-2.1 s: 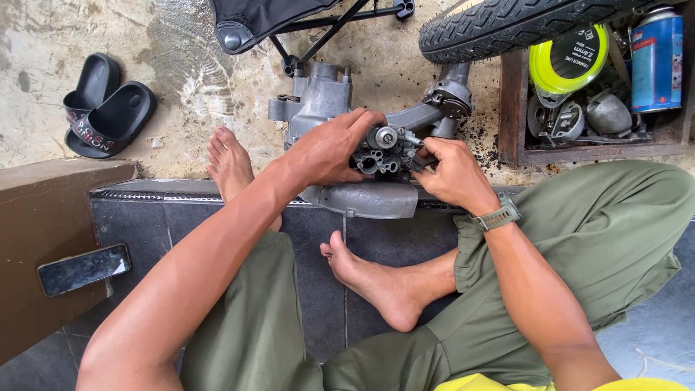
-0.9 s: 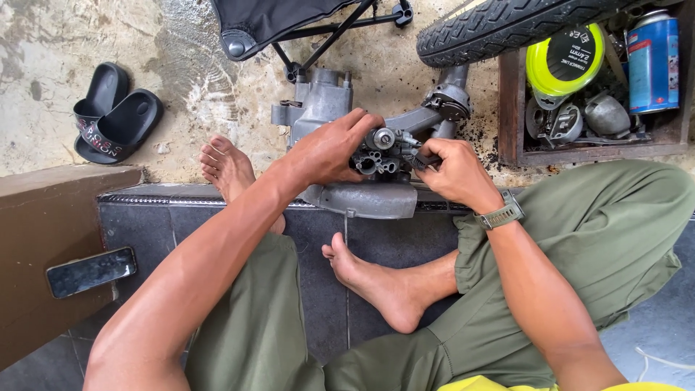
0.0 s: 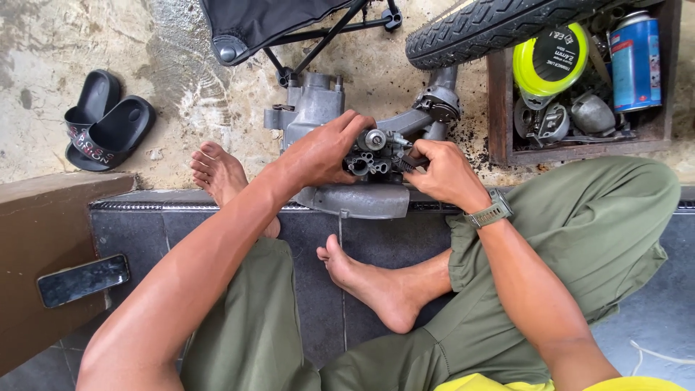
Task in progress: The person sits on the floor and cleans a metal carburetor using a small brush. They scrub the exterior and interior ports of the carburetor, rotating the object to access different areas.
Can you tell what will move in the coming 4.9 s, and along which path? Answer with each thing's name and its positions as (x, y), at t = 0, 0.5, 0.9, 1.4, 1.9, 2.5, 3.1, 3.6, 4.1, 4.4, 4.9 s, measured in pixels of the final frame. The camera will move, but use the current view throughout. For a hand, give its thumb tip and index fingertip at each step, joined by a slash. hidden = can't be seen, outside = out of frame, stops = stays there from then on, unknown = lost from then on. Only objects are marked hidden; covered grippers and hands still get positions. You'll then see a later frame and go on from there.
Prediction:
small dark cleaning brush: (413, 162) (412, 161) (412, 160) (413, 160) (432, 142) (403, 158) (391, 163) (390, 165) (394, 170) (389, 168) (379, 166)
left hand: (353, 183)/(373, 126) (359, 182)/(374, 125) (361, 183)/(371, 126) (364, 181)/(371, 124) (362, 185)/(369, 124) (368, 188)/(372, 128) (367, 188)/(371, 128) (368, 188)/(371, 128) (365, 187)/(362, 121) (367, 188)/(359, 113) (365, 187)/(355, 106)
right hand: (404, 169)/(414, 167) (403, 170)/(412, 167) (403, 170)/(405, 166) (406, 170)/(402, 162) (433, 155)/(439, 133) (410, 166)/(401, 157) (406, 168)/(404, 161) (407, 172)/(407, 164) (418, 181)/(416, 169) (412, 182)/(409, 176) (403, 181)/(406, 177)

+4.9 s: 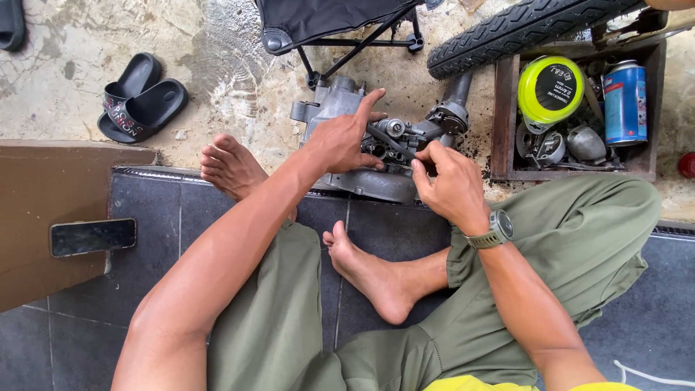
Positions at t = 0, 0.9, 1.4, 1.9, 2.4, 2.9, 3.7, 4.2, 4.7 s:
small dark cleaning brush: (397, 148) (397, 148) (397, 144) (409, 149) (407, 146) (420, 151) (435, 145) (442, 150) (429, 158)
left hand: (382, 168)/(382, 94) (380, 169)/(381, 91) (381, 169)/(381, 89) (380, 168)/(382, 91) (381, 169)/(383, 93) (382, 168)/(383, 96) (383, 168)/(390, 114) (398, 161)/(395, 114) (397, 161)/(393, 114)
right hand: (417, 163)/(420, 161) (414, 169)/(420, 166) (412, 165)/(418, 166) (429, 163)/(434, 162) (428, 156)/(430, 158) (443, 157)/(447, 154) (460, 144)/(468, 150) (457, 147)/(470, 148) (433, 158)/(452, 152)

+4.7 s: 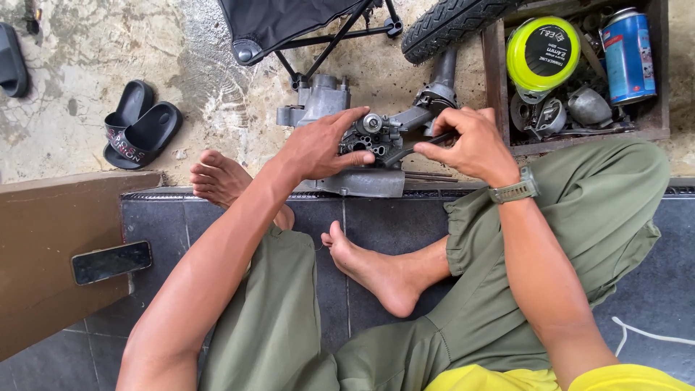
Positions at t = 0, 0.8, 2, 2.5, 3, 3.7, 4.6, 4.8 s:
small dark cleaning brush: (413, 148) (402, 148) (408, 129) (395, 136) (410, 132) (410, 115) (410, 112) (402, 114)
left hand: (376, 157)/(368, 109) (348, 163)/(365, 111) (367, 163)/(365, 111) stops
right hand: (416, 148)/(436, 138) (410, 142)/(430, 140) (417, 130)/(422, 129) (411, 155)/(406, 148) (425, 149)/(420, 155) (421, 111)/(421, 123) (419, 107)/(417, 110) (417, 106)/(417, 110)

